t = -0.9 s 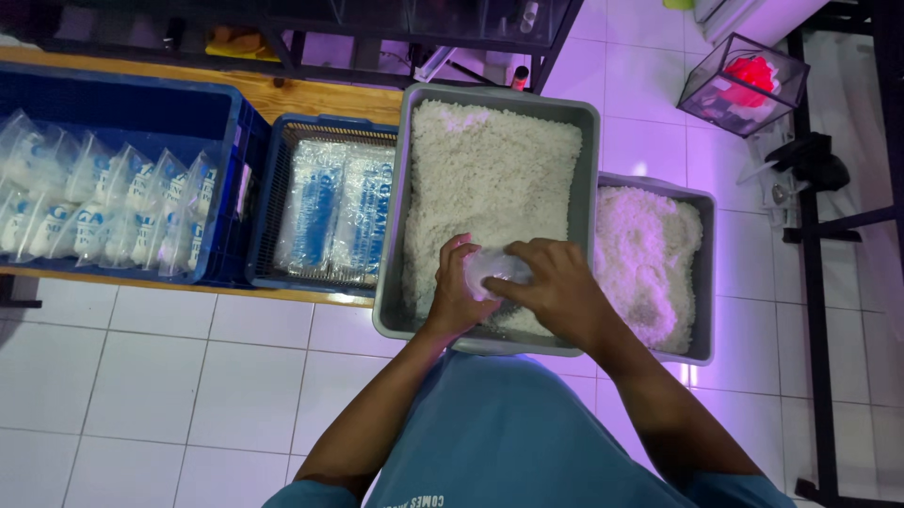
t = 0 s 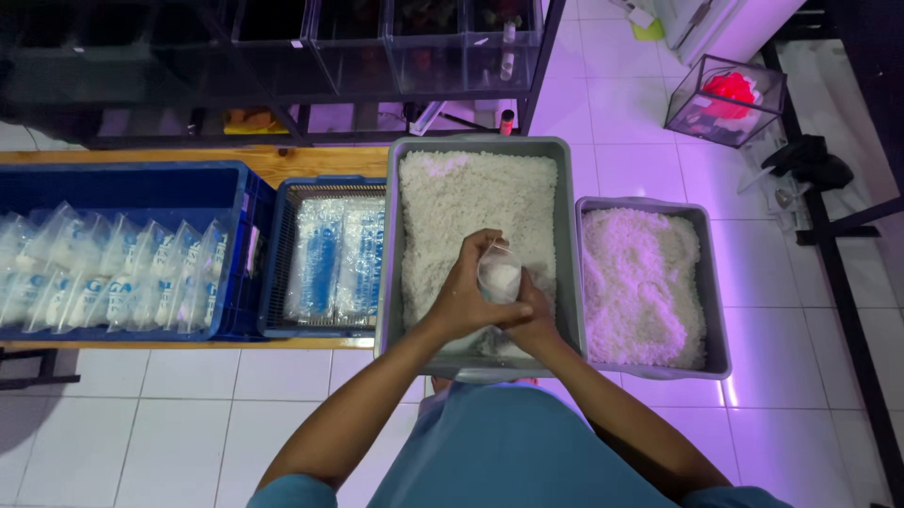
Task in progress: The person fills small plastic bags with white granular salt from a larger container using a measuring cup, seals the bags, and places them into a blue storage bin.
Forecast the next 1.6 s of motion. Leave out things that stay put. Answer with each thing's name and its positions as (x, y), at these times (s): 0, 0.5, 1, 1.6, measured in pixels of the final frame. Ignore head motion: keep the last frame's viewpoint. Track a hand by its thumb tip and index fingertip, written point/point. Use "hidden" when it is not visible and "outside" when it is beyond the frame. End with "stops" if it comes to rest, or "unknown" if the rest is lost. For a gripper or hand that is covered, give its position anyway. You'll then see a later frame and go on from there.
small clear plastic bag with blue print: (499, 278) (520, 289) (485, 301) (469, 314)
left hand: (531, 315)/(496, 235) (492, 320)/(495, 262) (497, 341)/(481, 296) (451, 303)/(447, 299)
right hand: (488, 308)/(512, 260) (510, 314)/(522, 279) (485, 301)/(484, 279) (491, 302)/(490, 293)

